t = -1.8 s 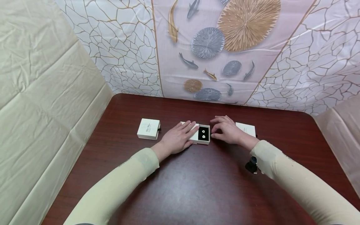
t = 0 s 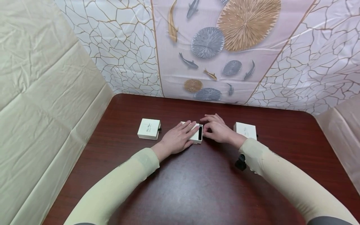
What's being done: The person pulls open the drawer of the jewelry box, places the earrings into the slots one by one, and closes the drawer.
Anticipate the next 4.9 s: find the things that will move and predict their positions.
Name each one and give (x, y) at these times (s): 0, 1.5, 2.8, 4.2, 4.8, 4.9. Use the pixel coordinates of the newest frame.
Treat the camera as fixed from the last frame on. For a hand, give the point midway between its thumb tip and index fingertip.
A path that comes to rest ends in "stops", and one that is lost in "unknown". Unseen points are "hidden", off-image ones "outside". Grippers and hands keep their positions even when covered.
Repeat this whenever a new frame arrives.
white jewelry box with drawer: (246, 131) (246, 131) (244, 133) (227, 137) stops
left hand: (199, 134) (200, 134) (188, 142) (200, 154) (216, 150) (220, 149)
right hand: (208, 135) (222, 133) (242, 133) (226, 136) (241, 136) (242, 136)

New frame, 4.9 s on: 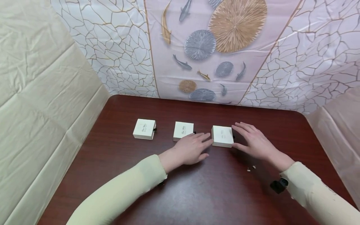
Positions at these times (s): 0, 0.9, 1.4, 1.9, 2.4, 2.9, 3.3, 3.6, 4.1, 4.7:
white jewelry box with drawer: (222, 136) (225, 136) (225, 136) (225, 136) (224, 136) (224, 136) (226, 136) (228, 136) (230, 136) (232, 137)
left hand: (214, 147) (231, 139) stops
right hand: (235, 135) (240, 138) (243, 138) (239, 137) (236, 137) (236, 137) (240, 138) (244, 138) (250, 138) (253, 139)

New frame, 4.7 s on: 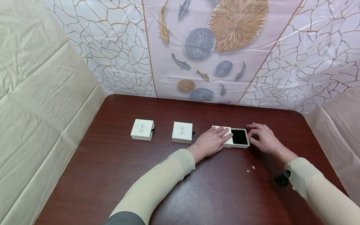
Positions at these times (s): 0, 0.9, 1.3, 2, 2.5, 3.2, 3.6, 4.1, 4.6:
right hand: (252, 139) (250, 139) (251, 142) (256, 162) (255, 166) stops

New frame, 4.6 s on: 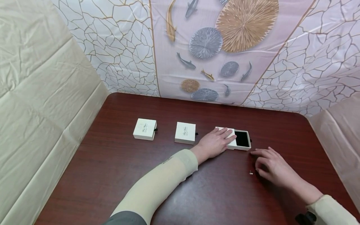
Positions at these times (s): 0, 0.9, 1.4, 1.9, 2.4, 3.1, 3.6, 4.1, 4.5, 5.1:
small pale earring: (256, 169) (252, 144) (246, 139) (241, 137) stops
right hand: (260, 168) (256, 144) (250, 138) (246, 137) stops

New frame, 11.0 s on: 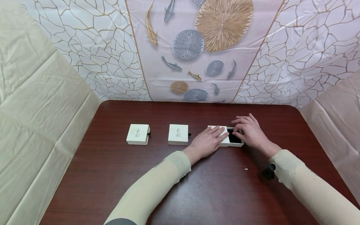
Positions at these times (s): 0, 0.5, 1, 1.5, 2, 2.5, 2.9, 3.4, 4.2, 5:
small pale earring: (246, 169) (246, 169) (246, 169) (246, 169) (246, 169) (245, 169) (246, 168) (247, 168) (243, 143) (236, 138)
right hand: (236, 134) (239, 132) (245, 138) (250, 153) (248, 165) (248, 166) (249, 167) (250, 166) (247, 143) (240, 139)

